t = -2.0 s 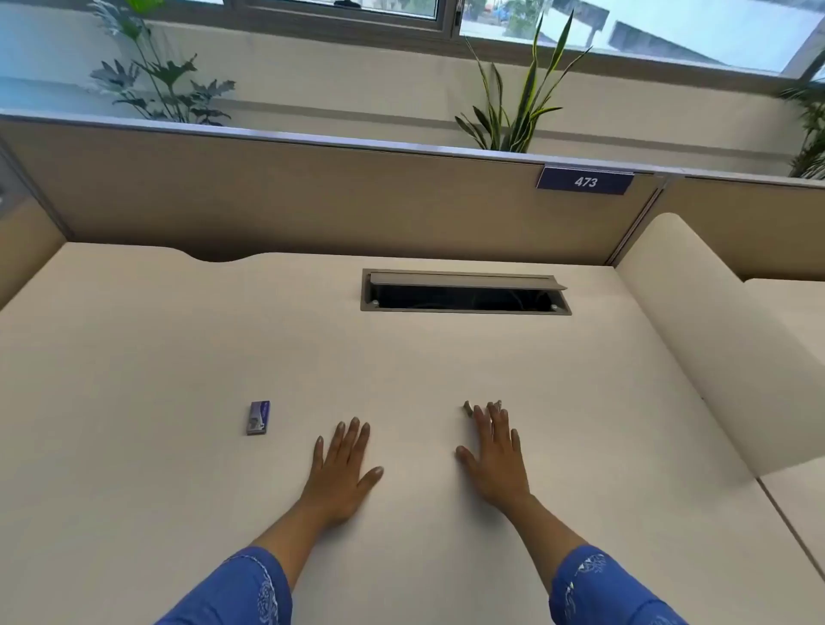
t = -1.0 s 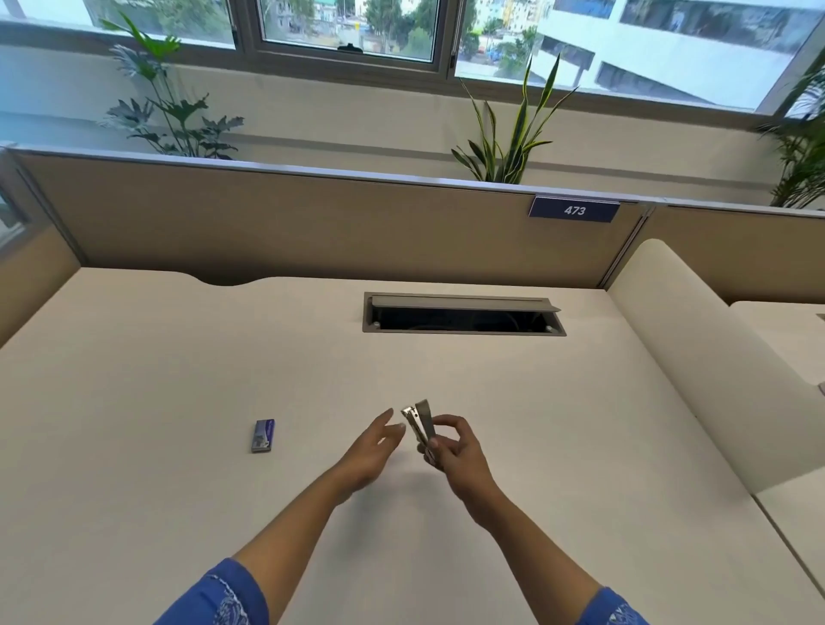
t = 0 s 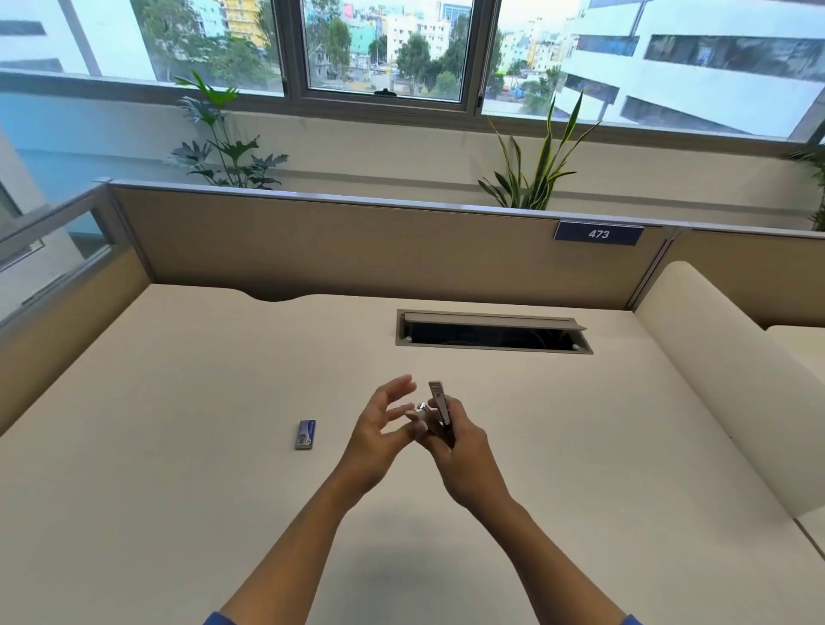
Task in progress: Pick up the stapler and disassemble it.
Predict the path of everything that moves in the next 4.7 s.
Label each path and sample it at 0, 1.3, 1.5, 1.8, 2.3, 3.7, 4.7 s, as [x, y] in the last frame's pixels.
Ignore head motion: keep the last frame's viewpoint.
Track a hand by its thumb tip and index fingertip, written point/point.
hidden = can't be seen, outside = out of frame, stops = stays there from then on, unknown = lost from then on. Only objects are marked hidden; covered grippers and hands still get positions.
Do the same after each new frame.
small metal stapler: [437, 412] [406, 420] [405, 420] [406, 417] [401, 413] [423, 411] [443, 408]
left hand: [427, 417]/[418, 380] [392, 411]/[404, 399] [396, 412]/[406, 400] [396, 405]/[403, 399] [403, 408]/[401, 396] [402, 399]/[403, 407] [379, 415]/[385, 413]
right hand: [419, 426]/[427, 401] [404, 433]/[395, 423] [405, 433]/[394, 427] [404, 429]/[396, 421] [405, 427]/[392, 420] [424, 418]/[411, 411] [470, 385]/[478, 386]

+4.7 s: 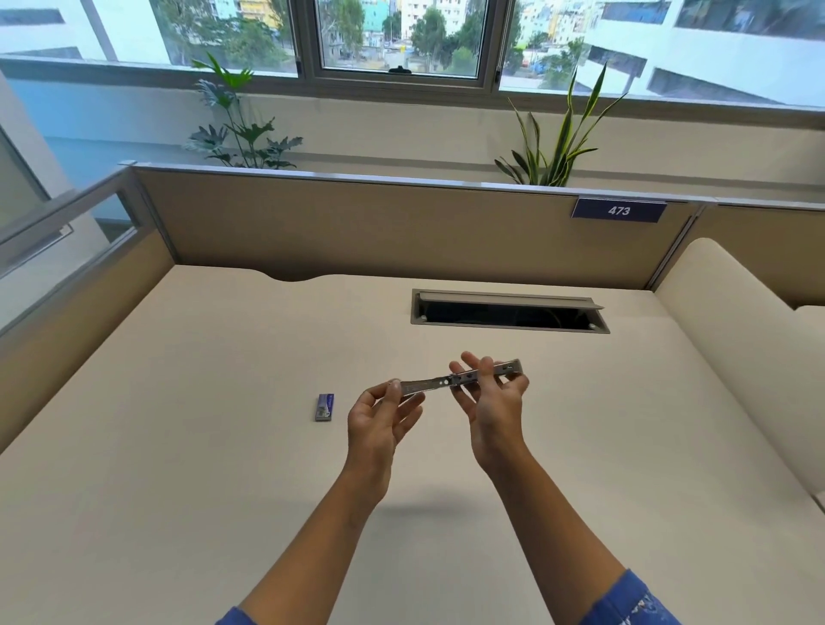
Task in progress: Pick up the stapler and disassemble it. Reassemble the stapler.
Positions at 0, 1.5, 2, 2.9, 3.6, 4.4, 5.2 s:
small metal stapler: [458, 379] [438, 382] [424, 347] [406, 343] [428, 358] [447, 424] [408, 393]
left hand: [396, 385]/[402, 383] [424, 351]/[426, 331] [417, 343]/[418, 322] [348, 344]/[356, 327] [369, 374]/[376, 353] [439, 389]/[450, 391] [416, 390]/[426, 388]
right hand: [485, 357]/[493, 359] [433, 349]/[430, 335] [429, 338]/[425, 329] [462, 332]/[460, 319] [480, 342]/[476, 333] [436, 359]/[426, 351] [413, 408]/[395, 358]

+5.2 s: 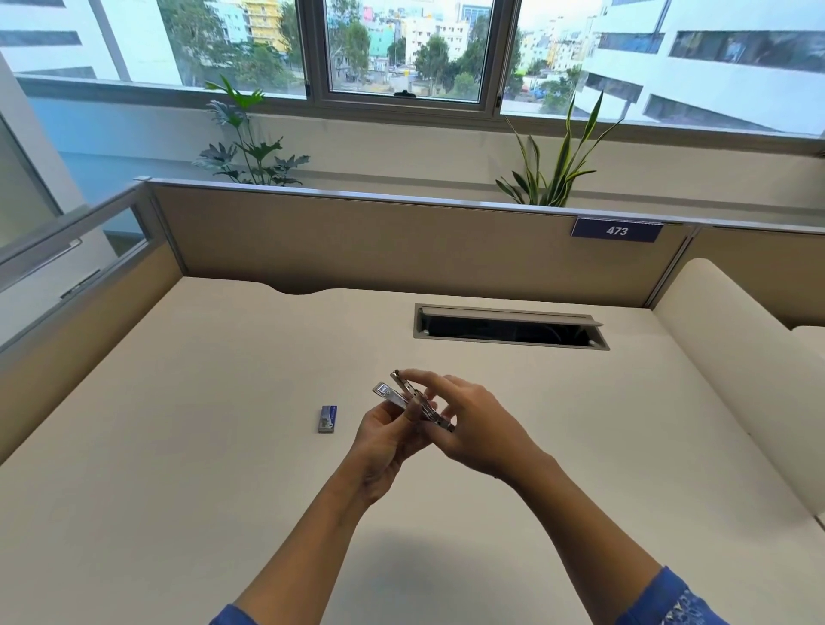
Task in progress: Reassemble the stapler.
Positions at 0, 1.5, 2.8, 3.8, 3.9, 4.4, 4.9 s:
small metal stapler: [412, 403] [412, 421] [400, 421] [418, 454] [417, 453] [403, 465] [391, 467]
left hand: [420, 401]/[430, 399] [398, 390]/[413, 412] [394, 395]/[411, 420] [390, 396]/[405, 417] [388, 397]/[404, 420] [386, 394]/[409, 412] [391, 393]/[414, 414]
right hand: [417, 418]/[401, 369] [413, 438]/[404, 411] [412, 415]/[426, 416] [404, 415]/[390, 400] [404, 415]/[389, 401] [396, 417]/[395, 413] [395, 407]/[395, 408]

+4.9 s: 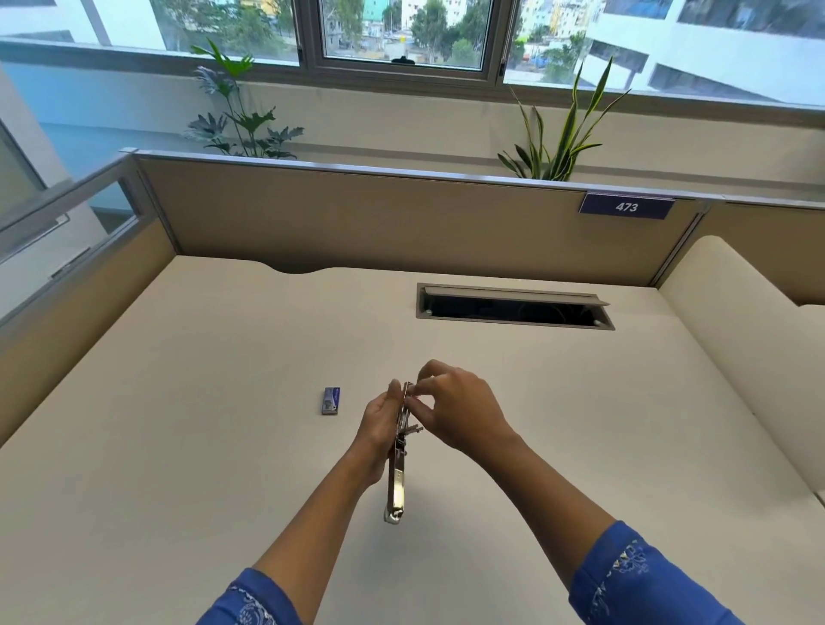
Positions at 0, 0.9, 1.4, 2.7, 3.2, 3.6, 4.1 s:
small metal stapler: [400, 451] [401, 472] [400, 469] [397, 471] [397, 472] [398, 472] [390, 468]
left hand: [398, 376]/[422, 397] [407, 395]/[423, 422] [403, 392]/[427, 412] [405, 396]/[422, 423] [407, 399]/[428, 423] [406, 394]/[430, 414] [407, 393]/[422, 419]
right hand: [403, 391]/[402, 392] [412, 415]/[416, 413] [410, 416]/[419, 408] [408, 417]/[411, 412] [414, 418]/[420, 417] [408, 412]/[420, 408] [405, 411]/[411, 401]

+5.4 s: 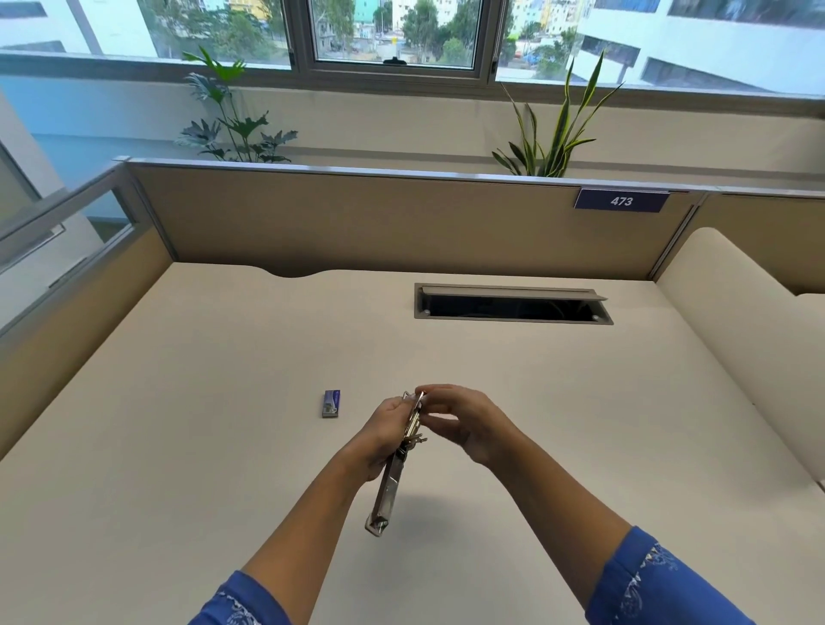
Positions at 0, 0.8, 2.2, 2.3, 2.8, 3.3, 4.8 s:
small metal stapler: [397, 461] [398, 467] [381, 391] [383, 390] [389, 394] [398, 402] [416, 410]
left hand: [416, 390]/[429, 415] [410, 395]/[426, 417] [383, 388]/[403, 385] [383, 387]/[407, 378] [390, 385]/[415, 383] [399, 394]/[427, 398] [415, 405]/[441, 425]
right hand: [421, 399]/[413, 396] [417, 416]/[408, 399] [422, 414]/[421, 420] [421, 420]/[420, 424] [407, 428]/[403, 421] [410, 435]/[408, 442] [409, 473]/[418, 447]

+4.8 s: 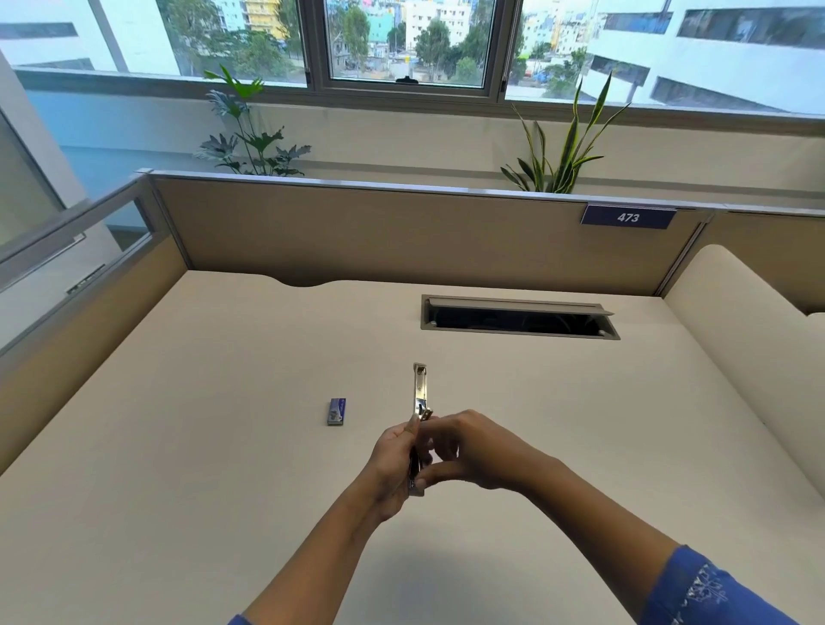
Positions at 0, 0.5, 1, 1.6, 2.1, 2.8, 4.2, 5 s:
small metal stapler: [420, 419] [421, 423] [419, 437] [421, 445] [419, 450] [407, 446] [467, 459] [427, 433]
left hand: [419, 414]/[444, 435] [419, 418]/[445, 430] [421, 419]/[446, 438] [418, 462]/[435, 464] [423, 448]/[435, 463] [408, 425]/[430, 449] [457, 451]/[460, 445] [418, 422]/[429, 425]
right hand: [412, 481]/[421, 455] [415, 480]/[421, 462] [415, 483]/[414, 472] [411, 481]/[410, 472] [415, 483]/[412, 463] [410, 481]/[410, 470] [427, 477]/[415, 463] [414, 471]/[408, 459]

